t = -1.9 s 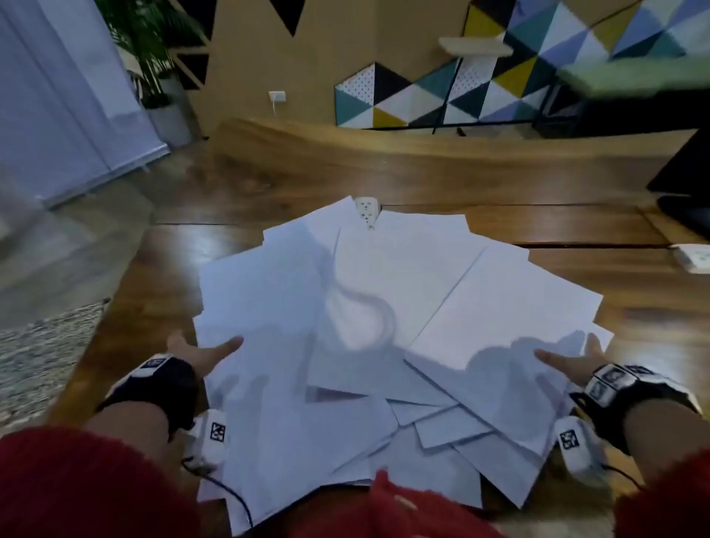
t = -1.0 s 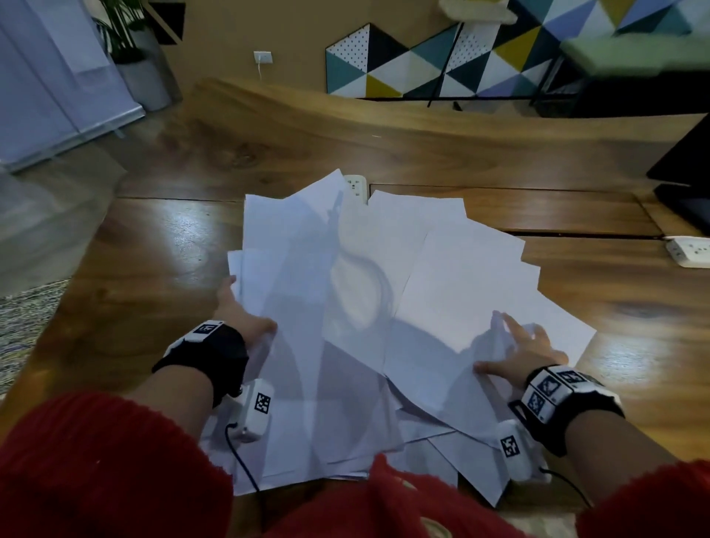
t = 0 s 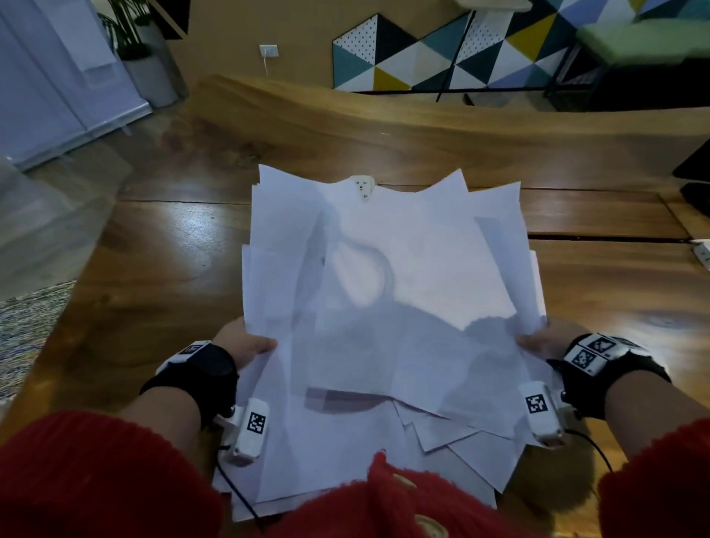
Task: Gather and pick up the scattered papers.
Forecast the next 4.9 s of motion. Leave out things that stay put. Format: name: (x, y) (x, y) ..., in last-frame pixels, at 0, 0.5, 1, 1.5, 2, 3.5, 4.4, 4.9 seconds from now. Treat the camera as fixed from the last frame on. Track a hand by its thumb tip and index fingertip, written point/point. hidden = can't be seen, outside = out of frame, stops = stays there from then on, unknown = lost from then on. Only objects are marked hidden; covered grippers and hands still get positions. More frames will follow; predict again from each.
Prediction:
stack of white paper sheets: (388, 333) (384, 330) (396, 328) (397, 324) (423, 279) (359, 366) (364, 370) (373, 363)
left hand: (282, 347)/(277, 333) (276, 349)/(275, 333) (296, 339)/(281, 327) (246, 345)/(235, 328) (209, 354)/(205, 335) (297, 397)/(299, 365) (312, 371)/(287, 341) (319, 369)/(317, 351)
right hand: (514, 340)/(529, 340) (486, 314)/(523, 312) (498, 333)/(512, 333) (533, 346)/(544, 346) (540, 288)/(555, 308) (430, 367)/(450, 353) (460, 328)/(467, 328) (454, 312)/(456, 313)

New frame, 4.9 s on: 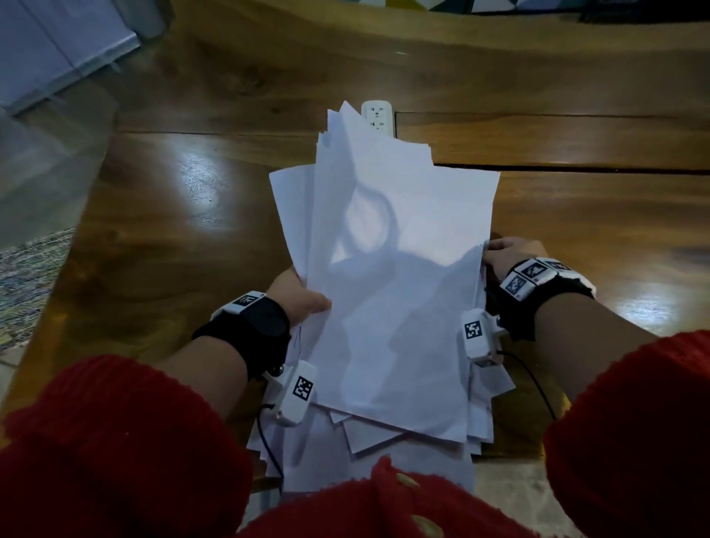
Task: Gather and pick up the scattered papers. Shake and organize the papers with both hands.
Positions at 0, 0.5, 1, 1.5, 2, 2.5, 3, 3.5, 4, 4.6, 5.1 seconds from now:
stack of white paper sheets: (390, 300) (414, 123) (449, 1) (462, 12) (500, 52) (485, 80) (467, 94) (447, 95) (444, 104) (507, 106) (497, 142)
left hand: (335, 304)/(332, 287) (330, 208)/(331, 196) (342, 155)/(321, 149) (357, 193)/(341, 155) (341, 200)/(317, 165) (343, 204)/(310, 173) (346, 213)/(320, 188) (334, 216)/(312, 174) (330, 208)/(317, 172) (363, 189)/(349, 158) (361, 204)/(351, 163)
right hand: (477, 248)/(477, 249) (477, 198)/(486, 184) (536, 146)/(555, 149) (539, 187)/(565, 148) (633, 207)/(605, 126) (645, 205)/(598, 127) (655, 167)/(621, 99) outside (601, 198)/(551, 98) outside outside

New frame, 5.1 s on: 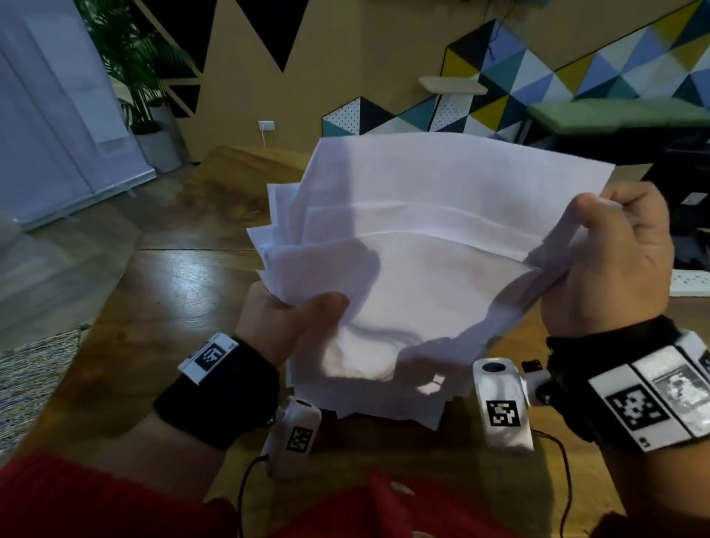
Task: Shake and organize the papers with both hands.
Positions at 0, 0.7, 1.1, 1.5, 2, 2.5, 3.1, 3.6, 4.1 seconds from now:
stack of white paper sheets: (416, 266) (396, 272) (384, 294) (401, 288) (408, 265) (404, 301) (400, 306) (395, 309) (390, 311)
left hand: (340, 303)/(333, 277) (336, 304)/(329, 271) (335, 301)/(327, 273) (332, 289)/(332, 258) (331, 285)/(331, 268) (326, 250)/(293, 197) (295, 223)/(301, 210) (321, 223)/(309, 232) (314, 278)/(300, 229)
right hand: (571, 205)/(585, 216) (488, 161)/(478, 131) (431, 209)/(424, 206) (494, 352)/(468, 273) (457, 302)/(472, 276) (468, 314)/(474, 255) (484, 299)/(475, 257) (471, 314)/(465, 258) (469, 283)/(471, 257)

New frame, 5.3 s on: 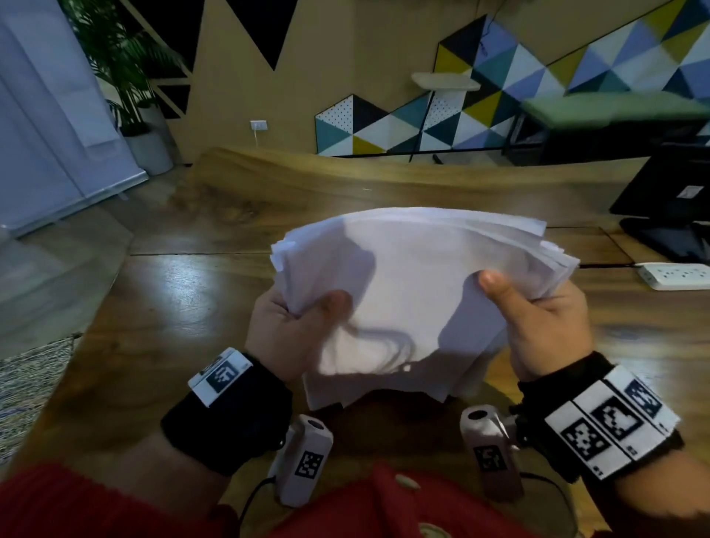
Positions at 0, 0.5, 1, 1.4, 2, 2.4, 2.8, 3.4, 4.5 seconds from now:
stack of white paper sheets: (408, 297) (404, 301) (408, 301) (404, 300) (400, 301) (399, 291) (422, 250) (406, 307) (397, 306)
left hand: (343, 297)/(341, 295) (347, 284)/(328, 248) (325, 229)/(332, 238) (322, 227)/(318, 220) (317, 224)/(292, 227) (342, 290)/(328, 257) (356, 287)/(339, 271) (360, 305)/(340, 271) (307, 235)/(315, 241)
right hand: (492, 278)/(486, 250) (506, 232)/(521, 228) (527, 238)/(535, 230) (521, 215)/(537, 222) (508, 208)/(530, 224) (466, 287)/(480, 232) (486, 266)/(494, 235) (511, 270)/(520, 259) (511, 213)/(512, 230)

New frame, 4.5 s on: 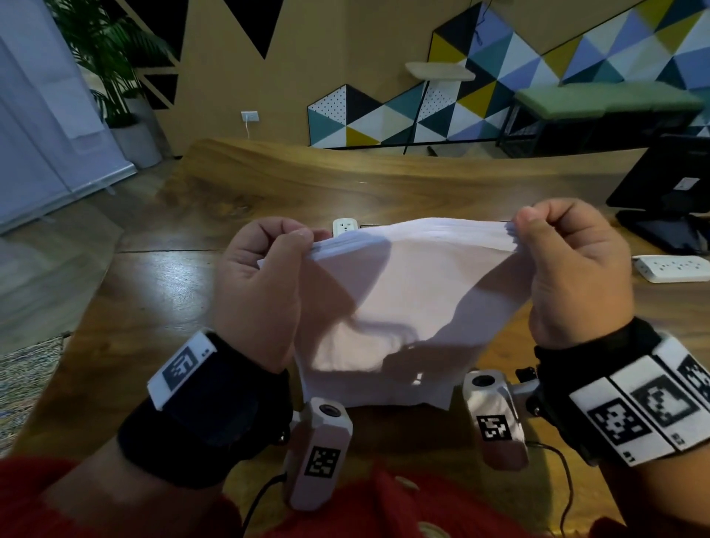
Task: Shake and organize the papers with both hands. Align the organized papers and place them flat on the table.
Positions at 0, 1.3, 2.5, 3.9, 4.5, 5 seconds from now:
stack of white paper sheets: (399, 308) (440, 214) (448, 277) (394, 330) stops
left hand: (304, 234)/(313, 241) (350, 308)/(339, 312) (297, 301)/(287, 286) (275, 271)/(280, 293) (311, 311)/(303, 303) (298, 333)/(292, 322)
right hand: (518, 209)/(520, 227) (522, 228)/(539, 204) (564, 224)/(558, 209) (519, 276)/(518, 275) (523, 275)/(513, 284) (510, 280)/(521, 287)

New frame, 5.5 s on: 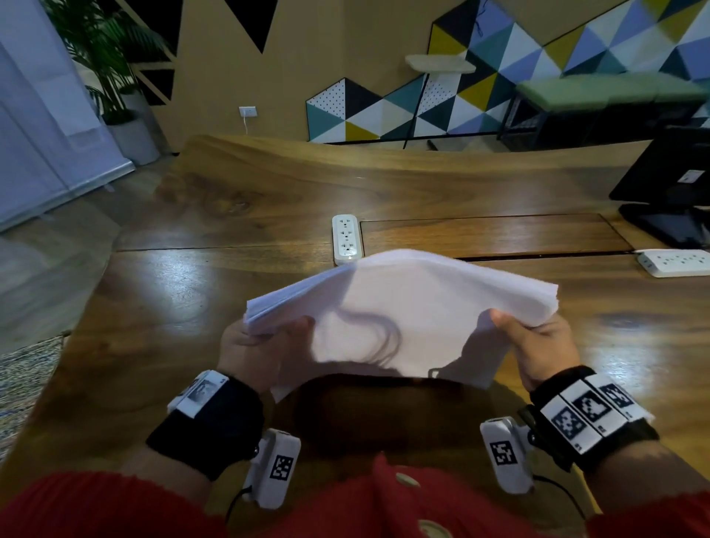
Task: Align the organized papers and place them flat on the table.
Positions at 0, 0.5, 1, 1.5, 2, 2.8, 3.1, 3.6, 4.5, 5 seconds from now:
stack of white paper sheets: (399, 317) (385, 329) (385, 321) (390, 316) (403, 326) (398, 281) (399, 286) (398, 289) (390, 286) (395, 299)
left hand: (306, 316)/(295, 328) (288, 331)/(274, 324) (276, 284)/(275, 296) (309, 293)/(294, 296) (349, 292)/(342, 285) (314, 260)/(318, 229) (310, 253)/(300, 229) (290, 191)/(297, 222) (336, 230)/(309, 228) (343, 278)/(331, 255)
right hand: (482, 307)/(499, 299) (474, 336)/(482, 316) (500, 280)/(503, 286) (522, 252)/(532, 252) (425, 282)/(433, 291) (476, 282)/(475, 248) (494, 270)/(497, 234) (536, 203)/(517, 238) (407, 254)/(411, 188) (435, 227)/(446, 234)

